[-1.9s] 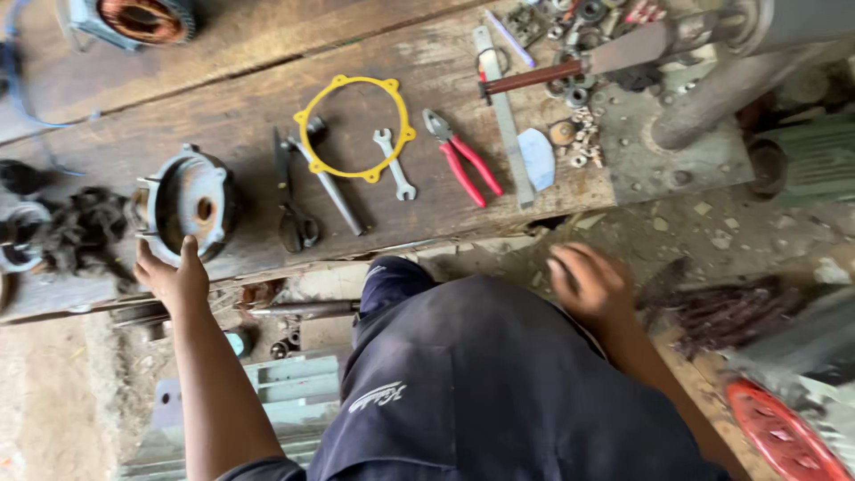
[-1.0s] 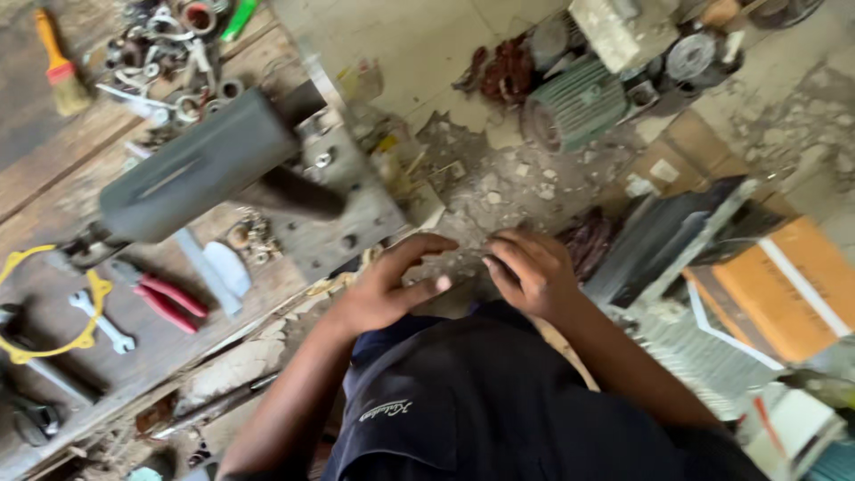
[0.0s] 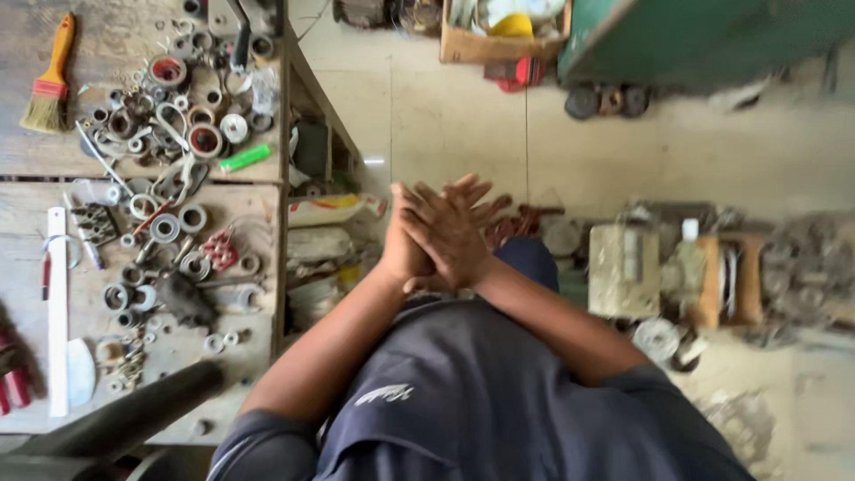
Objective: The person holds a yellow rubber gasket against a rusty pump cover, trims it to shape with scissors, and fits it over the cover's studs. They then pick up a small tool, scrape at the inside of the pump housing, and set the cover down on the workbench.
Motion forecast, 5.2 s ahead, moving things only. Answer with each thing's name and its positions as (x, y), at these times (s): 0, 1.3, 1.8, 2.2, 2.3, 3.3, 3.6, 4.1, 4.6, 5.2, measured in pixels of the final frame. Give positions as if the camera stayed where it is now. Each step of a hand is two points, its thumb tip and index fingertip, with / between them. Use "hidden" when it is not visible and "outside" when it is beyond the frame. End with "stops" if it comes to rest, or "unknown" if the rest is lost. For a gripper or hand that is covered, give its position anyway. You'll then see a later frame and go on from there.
small piece of sandpaper: hidden hidden hidden (326, 78) (321, 47) (313, 212) (343, 358) outside outside outside
right hand: (406, 274)/(410, 206) (295, 158)/(292, 159) (288, 155)/(282, 153) (325, 70)/(318, 70) (325, 39)/(317, 36) (331, 208)/(297, 209) (361, 330)/(333, 341) outside outside outside

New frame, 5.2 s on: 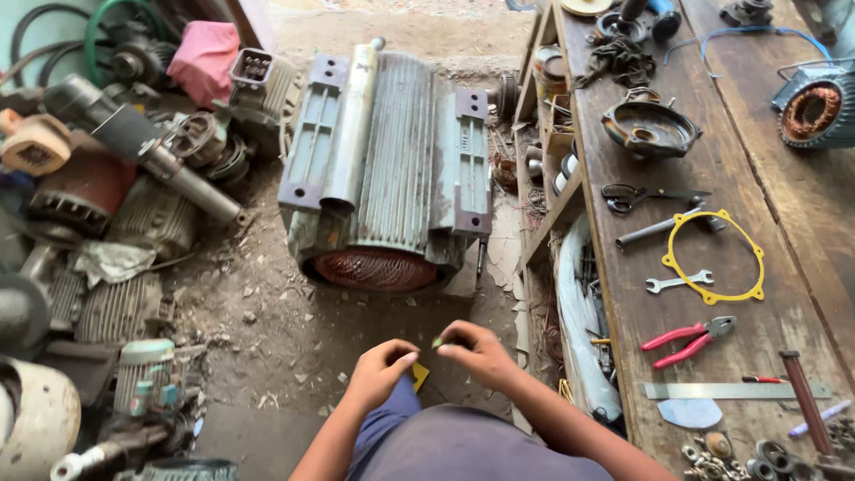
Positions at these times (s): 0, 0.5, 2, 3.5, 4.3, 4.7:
rusty round pump cover: (651, 128) (651, 128) (651, 128) (643, 140) (622, 123) (618, 116)
small piece of sandpaper: (440, 343) (557, 287) (668, 172) (663, 190) (638, 174) (637, 162)
left hand: (413, 356)/(414, 352) (511, 283)/(510, 284) (598, 142)/(605, 123) (615, 150)/(644, 119) (611, 131)/(625, 117) (615, 136)/(627, 121)
right hand: (442, 351)/(442, 346) (553, 293)/(560, 291) (661, 179)/(666, 175) (658, 190)/(663, 191) (630, 177)/(635, 177) (630, 164)/(637, 163)

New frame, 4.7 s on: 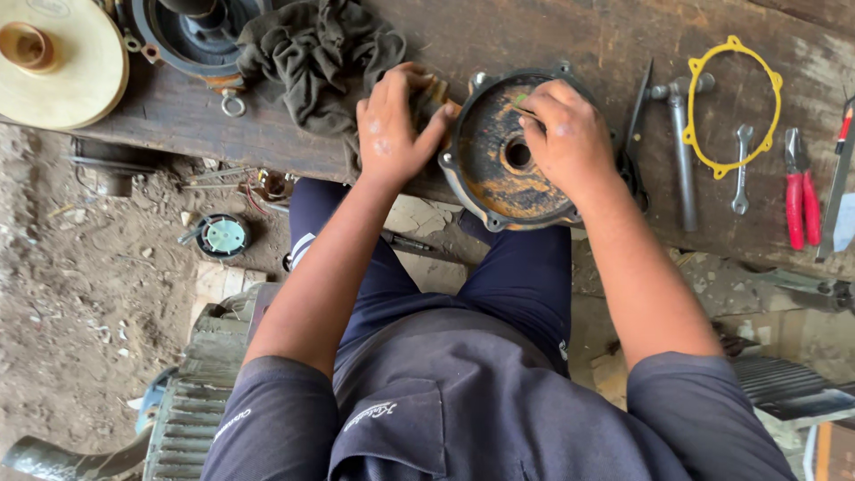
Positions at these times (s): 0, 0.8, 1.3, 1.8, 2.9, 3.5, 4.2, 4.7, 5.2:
rusty round pump cover: (516, 151) (526, 150) (529, 148) (530, 145) (528, 145) (524, 142) (521, 162) (518, 164) (526, 167)
left hand: (452, 112)/(422, 73) (462, 102)/(460, 76) (462, 99)/(461, 76) (461, 99)/(460, 77) (457, 88)/(458, 71) (454, 81)/(458, 66) (468, 124)/(473, 79) (474, 105)/(493, 51) (495, 86)/(509, 34)
right hand: (524, 118)/(523, 106) (536, 127)/(532, 117) (534, 123)/(530, 118) (533, 116)/(532, 111) (526, 118)/(526, 113) (531, 138)/(523, 127) (488, 137)/(479, 128) (477, 161)/(469, 147) (486, 160)/(488, 154)

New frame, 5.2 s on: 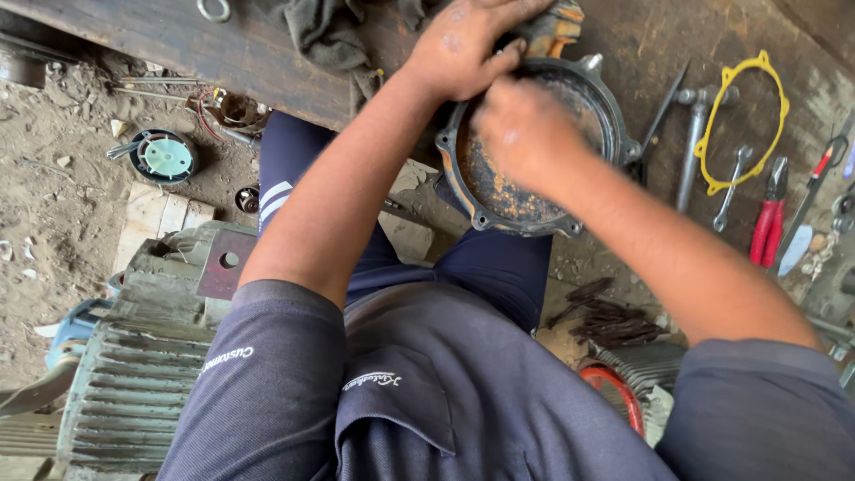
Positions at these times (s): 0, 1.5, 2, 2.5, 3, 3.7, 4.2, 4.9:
rusty round pump cover: (532, 147) (525, 139) (511, 124) (502, 121) (514, 129) (518, 126) (516, 129) (511, 130)
small piece of sandpaper: hidden (565, 117) (533, 135) (484, 115) (472, 135) hidden hidden hidden
left hand: (517, 49)/outside (527, 49)/outside (454, 101)/(448, 29) (463, 59)/(489, 23) (470, 75)/(498, 38) (478, 95)/(503, 38) (473, 92)/(507, 37) (478, 67)/(504, 35)
right hand: (490, 131)/(493, 124) (570, 138)/(571, 129) (530, 154)/(536, 149) (494, 130)/(494, 121) (490, 132)/(490, 130) (501, 139)/(498, 137) (492, 141)/(492, 134) (502, 102)/(504, 91)

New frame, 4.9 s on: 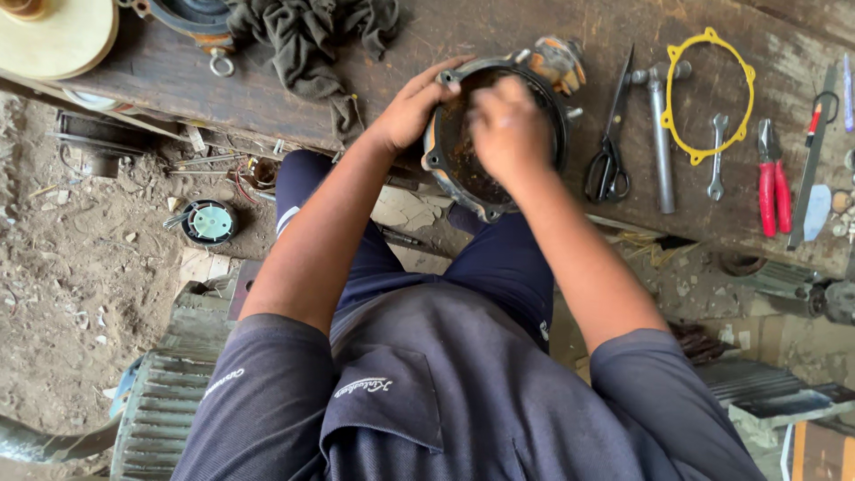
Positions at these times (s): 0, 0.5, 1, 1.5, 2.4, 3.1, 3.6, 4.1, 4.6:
small piece of sandpaper: hidden hidden hidden hidden hidden (550, 130) (504, 132) (541, 131) (582, 129)
left hand: (452, 89)/(472, 61) (448, 81)/(472, 58) (444, 82)/(470, 58) (447, 82)/(472, 58) (457, 83)/(483, 58) (460, 84)/(482, 56) (451, 81)/(472, 56) (457, 79)/(476, 59) (454, 145)/(436, 133)
right hand: (480, 115)/(480, 106) (471, 108)/(473, 99) (485, 102)/(486, 94) (476, 151)/(472, 140) (494, 141)/(494, 136) (564, 130)/(559, 127) (514, 143)/(515, 137) (546, 126)/(550, 118) (586, 149)/(591, 145)

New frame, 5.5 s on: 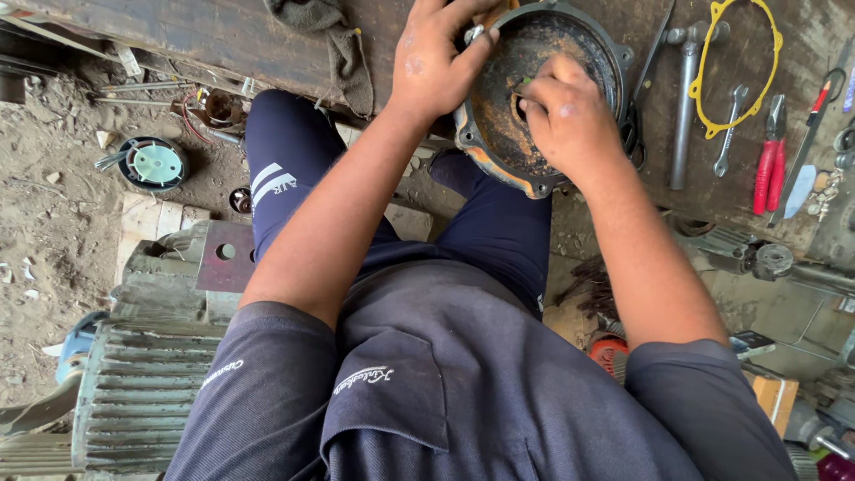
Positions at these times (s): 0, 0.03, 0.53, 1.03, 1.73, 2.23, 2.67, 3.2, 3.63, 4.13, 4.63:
small piece of sandpaper: (522, 99) (525, 98) (516, 93) (521, 84) (518, 82) (519, 79) (516, 92) (529, 85) (540, 78) (554, 70) hidden
left hand: (489, 36)/(487, 1) (490, 35)/(488, 2) (498, 30)/outside (495, 28)/outside (487, 27)/outside (485, 25)/outside (486, 22)/outside (486, 22)/outside (484, 21)/outside (489, 19)/outside (491, 19)/outside
right hand: (527, 100)/(527, 95) (529, 99)/(528, 95) (525, 101)/(525, 98) (526, 99)/(527, 94) (521, 93)/(519, 90) (518, 93)/(520, 86) (519, 98)/(518, 90) (519, 93)/(521, 87) (517, 93)/(521, 87) (554, 78)/(551, 68) (526, 83)/(531, 78)

